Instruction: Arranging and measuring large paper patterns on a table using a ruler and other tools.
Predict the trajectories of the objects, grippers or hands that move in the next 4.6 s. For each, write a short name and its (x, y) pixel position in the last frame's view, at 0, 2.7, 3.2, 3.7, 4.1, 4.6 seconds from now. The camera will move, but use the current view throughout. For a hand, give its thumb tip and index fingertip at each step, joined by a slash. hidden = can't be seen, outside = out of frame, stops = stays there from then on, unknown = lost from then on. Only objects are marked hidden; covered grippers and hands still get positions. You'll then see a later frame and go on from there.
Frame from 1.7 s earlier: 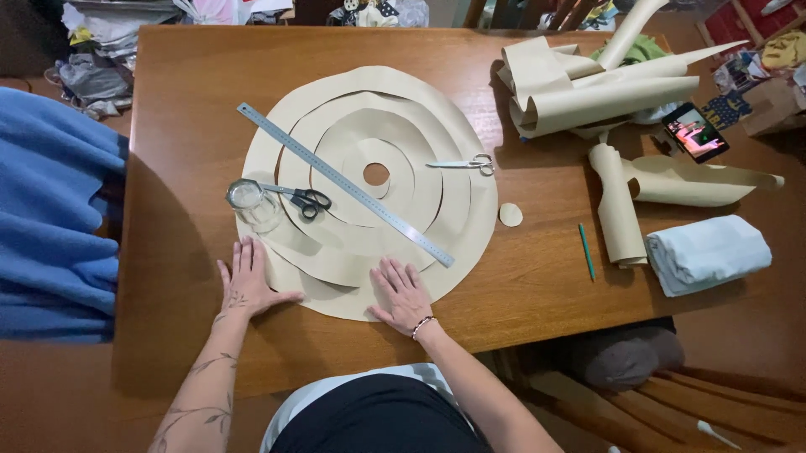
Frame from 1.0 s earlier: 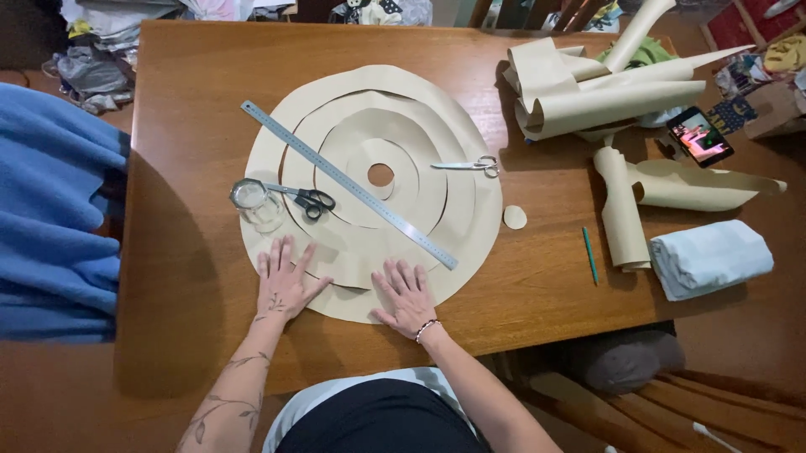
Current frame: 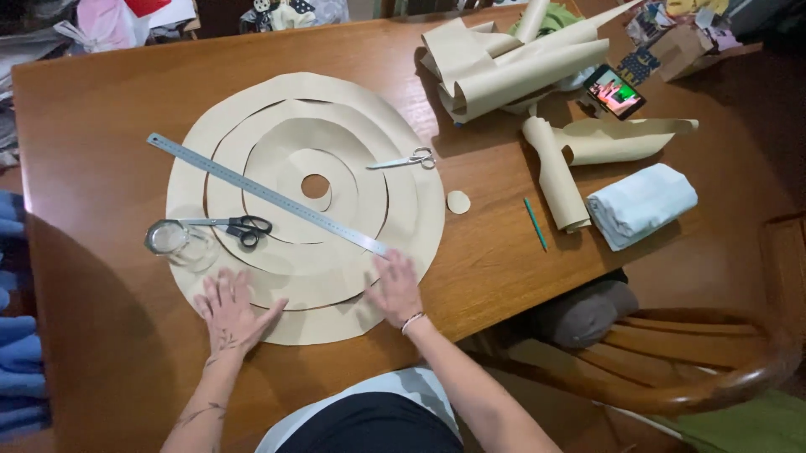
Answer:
right hand: (364, 287)/(373, 256) (456, 263)/(480, 247) (455, 266)/(479, 249) (376, 283)/(401, 245) (325, 357)/(347, 288) (350, 417)/(336, 306)

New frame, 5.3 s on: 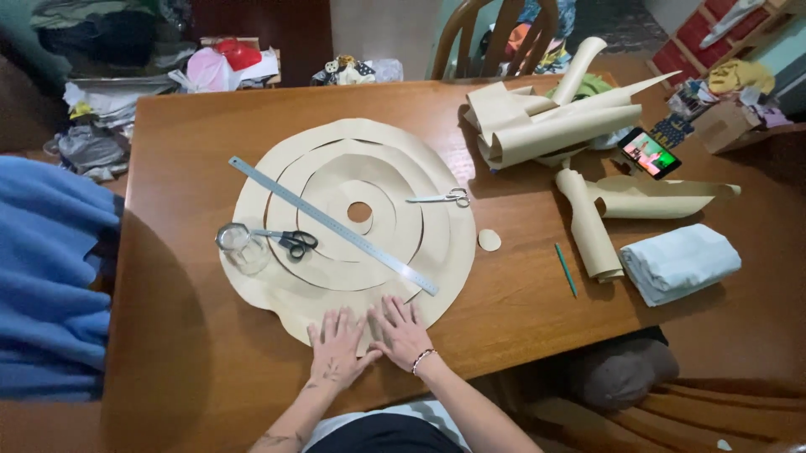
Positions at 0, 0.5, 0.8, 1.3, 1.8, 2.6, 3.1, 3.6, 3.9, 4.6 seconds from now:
left hand: (382, 350)/(366, 310) (376, 351)/(365, 314) (375, 351)/(364, 313) (278, 341)/(237, 326) (277, 357)/(241, 338) (276, 356)/(240, 339) (270, 351)/(239, 338) (344, 297)/(320, 278) (336, 291)/(316, 271) (337, 289)/(314, 273)
right hand: (369, 343)/(371, 304) (368, 344)/(369, 307) (369, 343)/(370, 306) (437, 337)/(458, 310) (423, 316)/(434, 296) (385, 266)/(399, 259) (388, 286)/(393, 273) (397, 323)/(398, 317) (428, 328)/(429, 323) (429, 334)/(429, 330)

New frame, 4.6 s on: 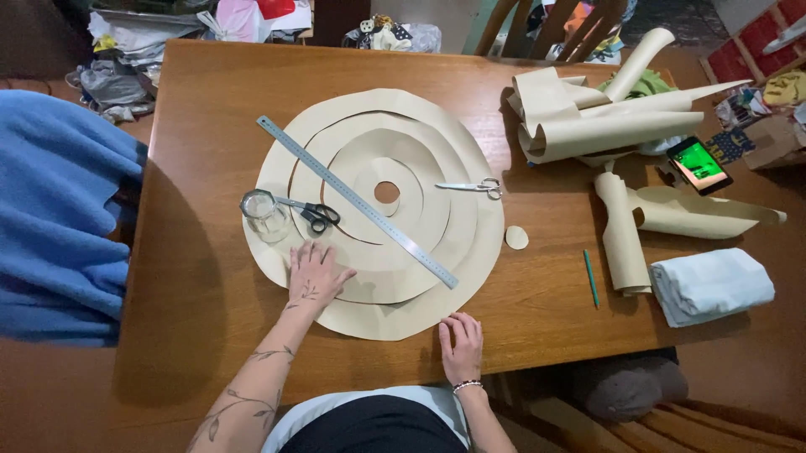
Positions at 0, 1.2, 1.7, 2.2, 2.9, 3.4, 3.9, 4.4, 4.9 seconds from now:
left hand: (354, 269)/(332, 248) (382, 264)/(363, 232) (384, 263)/(361, 230) (384, 259)/(358, 229) (395, 297)/(392, 260) (389, 304)/(388, 272) (350, 284)/(332, 254) (336, 279)/(313, 251) (319, 268)/(289, 241)
right hand: (443, 326)/(443, 321) (449, 332)/(449, 328) (449, 333)/(449, 328) (449, 332)/(450, 328) (444, 331)/(449, 323) (386, 308)/(390, 283) (400, 271)/(414, 241) (417, 264)/(427, 234) (419, 265)/(428, 234)

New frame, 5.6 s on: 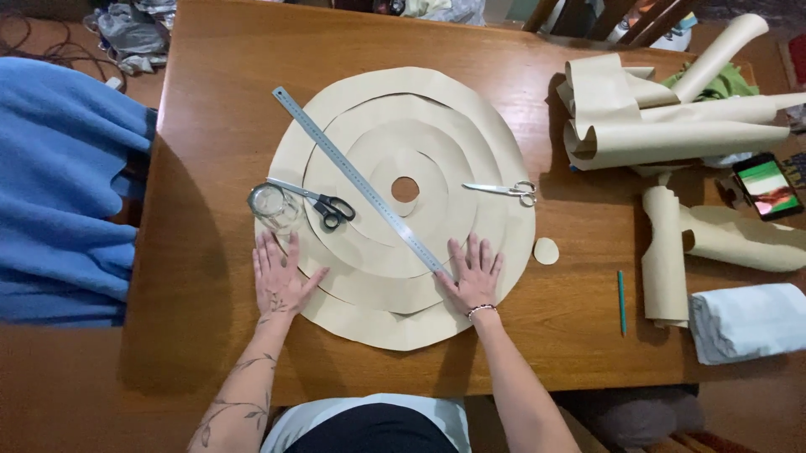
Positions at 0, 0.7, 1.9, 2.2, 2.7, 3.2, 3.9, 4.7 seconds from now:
left hand: (328, 270)/(293, 233) (320, 271)/(294, 241) (320, 276)/(295, 242) (294, 297)/(265, 262) (282, 320)/(247, 294) stops
right hand: (436, 273)/(449, 241) (385, 331)/(384, 292) (385, 338)/(384, 300) (454, 330)/(477, 303) (481, 326)/(511, 309) stops

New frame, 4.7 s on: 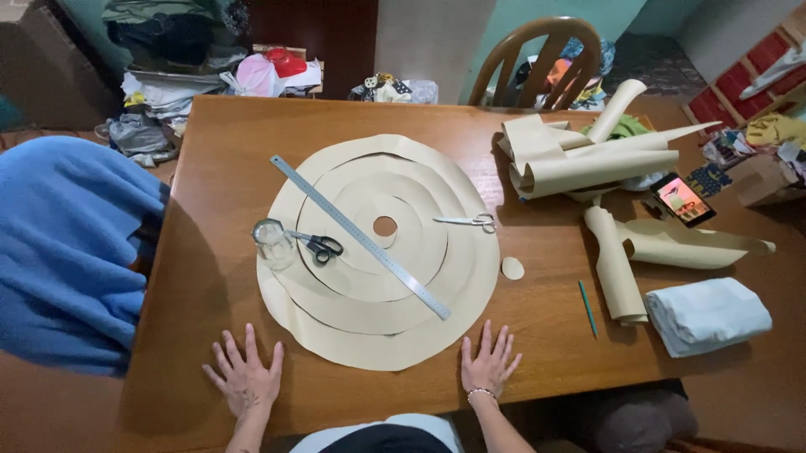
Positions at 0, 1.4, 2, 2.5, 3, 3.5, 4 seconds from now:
left hand: (281, 351)/(247, 328) (277, 355)/(252, 328) (278, 355)/(259, 327) stops

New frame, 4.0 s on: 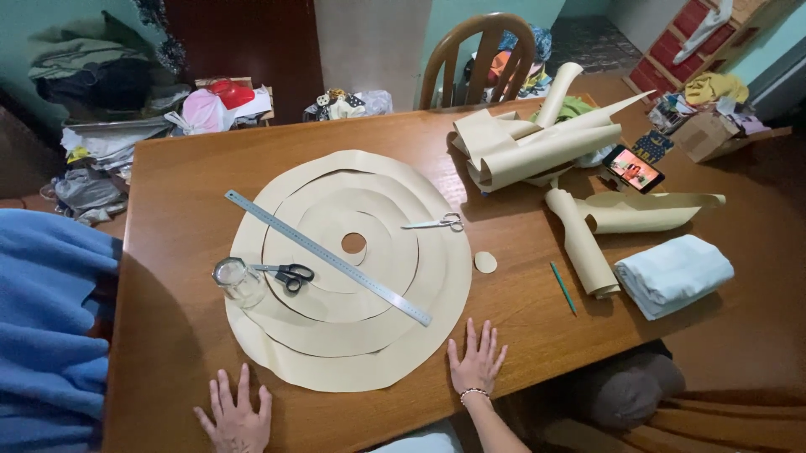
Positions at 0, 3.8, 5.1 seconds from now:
white plastic bag: (594, 156) (529, 164) (357, 341)
left hand: (264, 390)/(244, 367) (498, 257)/(485, 245) (350, 327)/(362, 317)
right hand: (451, 342)/(471, 319) (566, 170)/(561, 158) (353, 356)/(350, 339)

